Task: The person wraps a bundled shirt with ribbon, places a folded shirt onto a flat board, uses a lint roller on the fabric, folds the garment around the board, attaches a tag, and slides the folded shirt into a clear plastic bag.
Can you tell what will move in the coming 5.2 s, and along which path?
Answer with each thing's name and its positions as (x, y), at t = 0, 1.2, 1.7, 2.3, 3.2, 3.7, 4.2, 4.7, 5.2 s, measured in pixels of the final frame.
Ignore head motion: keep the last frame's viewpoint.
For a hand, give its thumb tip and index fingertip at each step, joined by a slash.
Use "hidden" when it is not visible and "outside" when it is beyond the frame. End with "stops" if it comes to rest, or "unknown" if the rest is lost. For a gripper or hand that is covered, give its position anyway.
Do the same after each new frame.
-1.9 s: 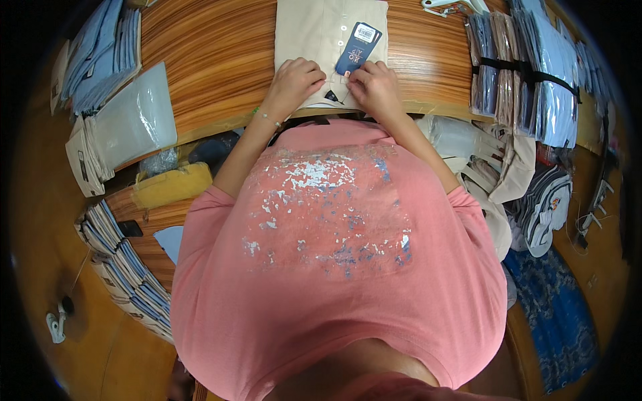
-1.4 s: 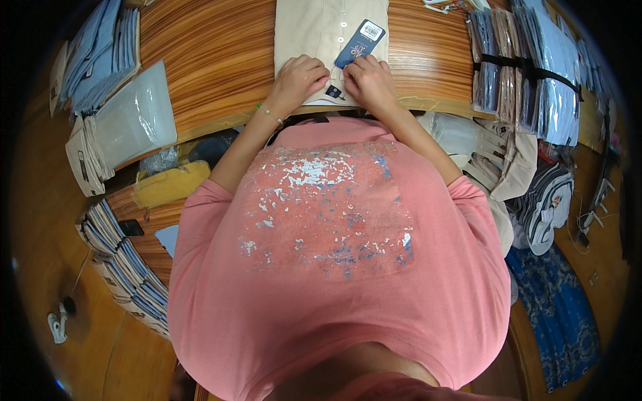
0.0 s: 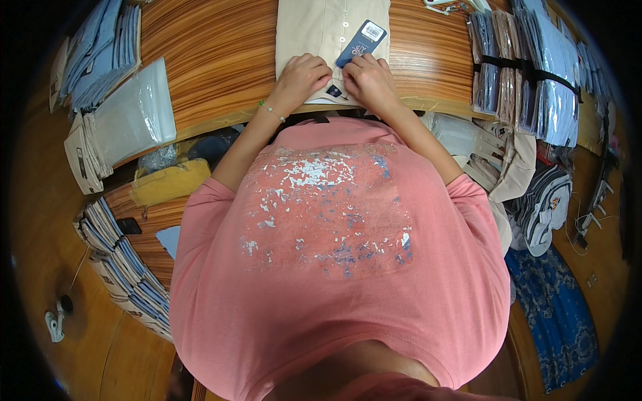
clear plastic bag: (133, 111) (133, 111) (133, 111) (127, 120) (130, 117) (134, 105) (180, 26) outside outside
left hand: (329, 79)/(328, 74) (291, 96)/(290, 93) (165, 86)/(149, 87) (148, 114)/(127, 112) (159, 97)/(146, 95) (147, 93)/(136, 92) (153, 96)/(142, 94) outside outside
right hand: (348, 78)/(349, 75) (379, 94)/(383, 77) (397, 59)/(405, 35) (173, 97)/(172, 93) (163, 75)/(159, 72) (180, 53)/(180, 55) outside outside outside

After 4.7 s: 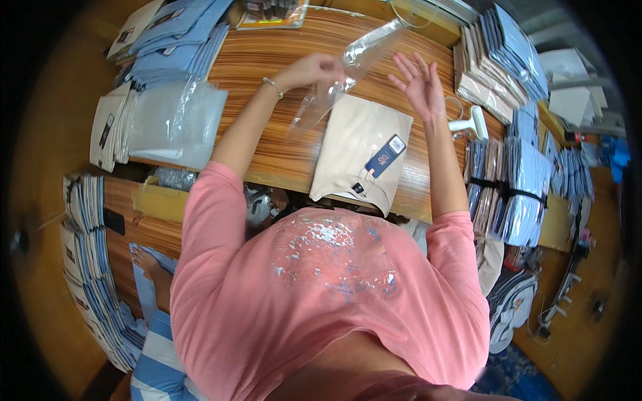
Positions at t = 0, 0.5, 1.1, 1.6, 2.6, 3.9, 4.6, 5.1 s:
navy blue hang tag: (385, 155) (385, 155) (385, 155) (385, 155) (385, 155) (385, 155) (382, 149) (389, 108)
folded beige shirt: (361, 152) (361, 152) (361, 152) (361, 152) (361, 152) (361, 152) (355, 152) (363, 109)
clear plastic bag: (346, 72) (364, 67) (381, 72) (382, 72) (381, 85) (370, 126) (358, 150) (366, 118)
left hand: (341, 80)/(339, 76) (341, 57)/(337, 59) (333, 72)/(335, 69) (341, 88)/(338, 86) (336, 117)/(337, 111) (324, 156)/(325, 149) (313, 190)/(312, 188) (348, 159)/(369, 127)
right hand: (421, 65)/(407, 61) (404, 74)/(393, 78) (416, 92)/(415, 79) (410, 111)/(409, 110) (406, 136)/(405, 132) (397, 191)/(395, 184) (383, 208)/(385, 196) (384, 162)/(382, 158)

